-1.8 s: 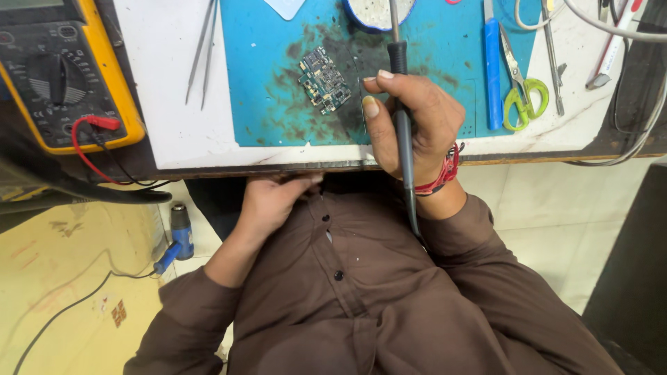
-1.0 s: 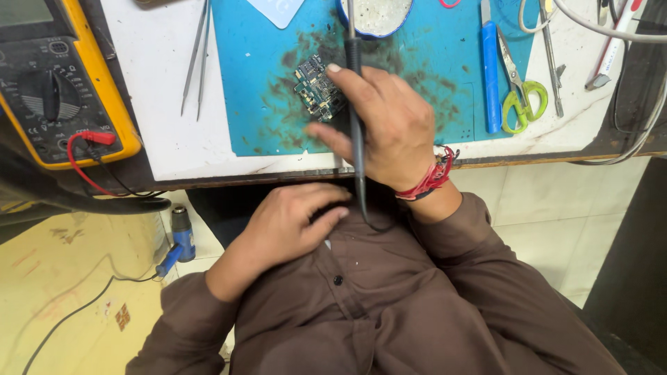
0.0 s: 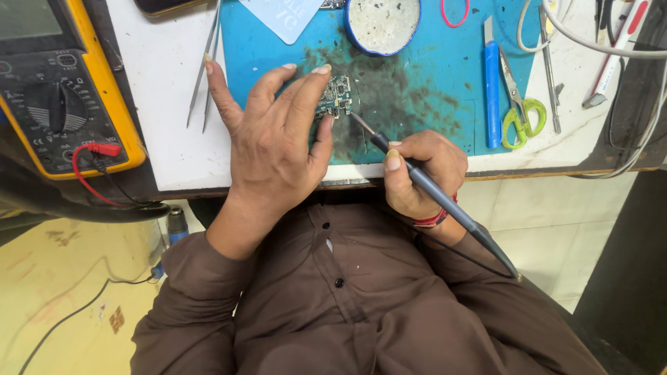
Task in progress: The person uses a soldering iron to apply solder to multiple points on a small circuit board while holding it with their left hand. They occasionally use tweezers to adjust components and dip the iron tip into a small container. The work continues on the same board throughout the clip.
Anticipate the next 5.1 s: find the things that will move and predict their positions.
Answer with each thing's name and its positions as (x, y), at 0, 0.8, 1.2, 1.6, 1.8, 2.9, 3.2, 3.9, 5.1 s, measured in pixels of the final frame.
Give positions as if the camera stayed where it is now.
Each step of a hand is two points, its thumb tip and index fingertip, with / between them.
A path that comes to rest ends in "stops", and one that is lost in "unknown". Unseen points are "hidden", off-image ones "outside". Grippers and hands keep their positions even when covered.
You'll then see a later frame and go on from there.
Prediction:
grey soldering iron: (422, 179) (422, 179) (421, 178) (417, 179) (417, 179) (419, 179) (419, 177) (374, 144) (420, 134)
metal tweezers: (206, 63) (206, 63) (206, 63) (206, 63) (206, 63) (206, 63) (206, 63) (214, 52) (308, 36)
left hand: (323, 119)/(320, 73) (325, 119)/(322, 79) (327, 119)/(327, 80) (324, 119)/(322, 83) (324, 120)/(321, 83) (325, 119)/(323, 86) (325, 119)/(322, 88) (215, 75)/(202, 68) (348, 29)/(343, 22)
right hand: (391, 149)/(401, 147) (393, 147)/(401, 149) (391, 147)/(398, 148) (389, 147)/(397, 148) (388, 146)/(396, 148) (390, 145)/(399, 147) (391, 145)/(398, 143) (331, 140)/(355, 97) (381, 133)/(419, 99)

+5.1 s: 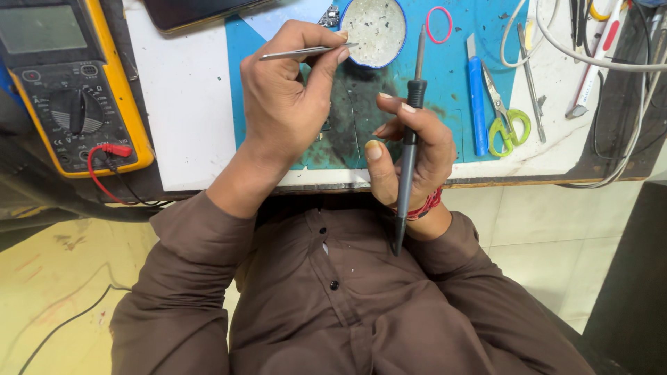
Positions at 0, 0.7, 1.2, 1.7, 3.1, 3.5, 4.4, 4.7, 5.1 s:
grey soldering iron: (410, 141) (416, 138) (409, 134) (406, 165) (401, 163) (402, 164) (400, 164) (400, 164) (402, 158)
metal tweezers: (306, 52) (297, 48) (269, 67) (247, 116) (268, 120) stops
left hand: (342, 46)/(337, 39) (339, 44)/(334, 37) (314, 63)/(311, 59) (294, 111)/(285, 105) (309, 106)/(299, 102) stops
right hand: (374, 140)/(408, 109) (393, 147)/(431, 103) (386, 130)/(420, 104) (378, 140)/(383, 129) (373, 134)/(380, 135) (373, 134)/(382, 136) (372, 132)/(380, 133) (374, 131)/(380, 131) (374, 131)/(388, 123)

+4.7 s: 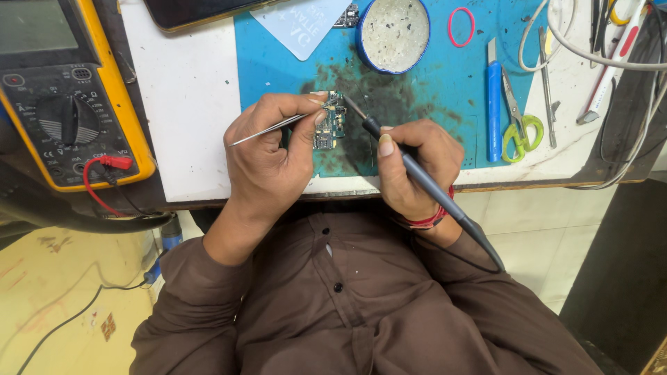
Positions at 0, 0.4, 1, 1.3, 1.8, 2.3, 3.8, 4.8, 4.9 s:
metal tweezers: (280, 125) (281, 124) (278, 122) (278, 122) (279, 123) (278, 124) (266, 117) stops
left hand: (321, 110)/(313, 107) (320, 110)/(312, 107) (319, 108)/(310, 103) (319, 108)/(310, 103) (319, 108)/(310, 103) (318, 108)/(310, 105) (306, 108)/(297, 103) stops
right hand: (387, 136)/(393, 136) (387, 136)/(401, 127) (379, 142)/(386, 137) (379, 141)/(386, 139) (381, 139)/(389, 134) (378, 141)/(387, 137) (375, 146)/(383, 141) (380, 143)/(387, 140) (381, 141)/(386, 138)

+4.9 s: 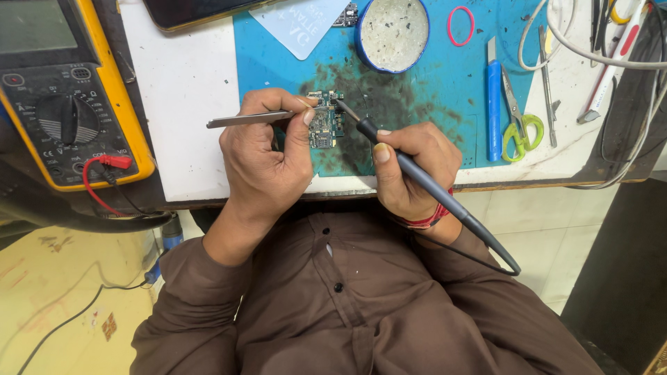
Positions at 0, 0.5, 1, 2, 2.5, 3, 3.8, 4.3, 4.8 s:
grey soldering iron: (413, 171) (412, 170) (411, 170) (413, 169) (377, 140) (356, 137) (418, 179) stops
right hand: (380, 141)/(386, 137) (378, 141)/(385, 135) (378, 139)/(385, 134) (379, 138)/(386, 134) (348, 135)/(363, 100) (330, 145)/(337, 105) (378, 148)/(386, 146) stops

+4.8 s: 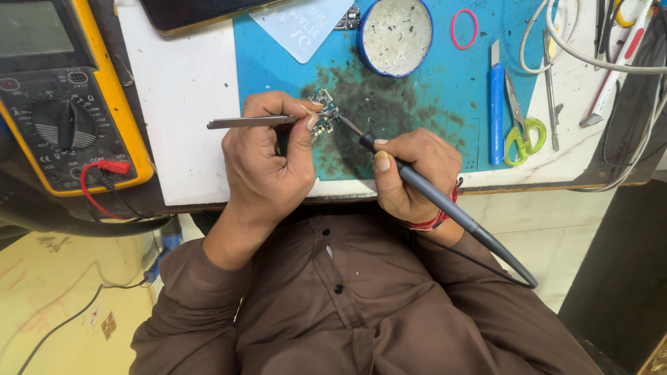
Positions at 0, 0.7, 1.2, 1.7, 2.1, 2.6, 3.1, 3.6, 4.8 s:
metal tweezers: (267, 121) (266, 120) (265, 120) (263, 120) (215, 80) stops
left hand: (311, 114)/(297, 107) (310, 114)/(297, 107) (310, 114)/(297, 107) (307, 113)/(293, 109) (250, 108)/(235, 89) outside outside outside (318, 137)/(298, 98)

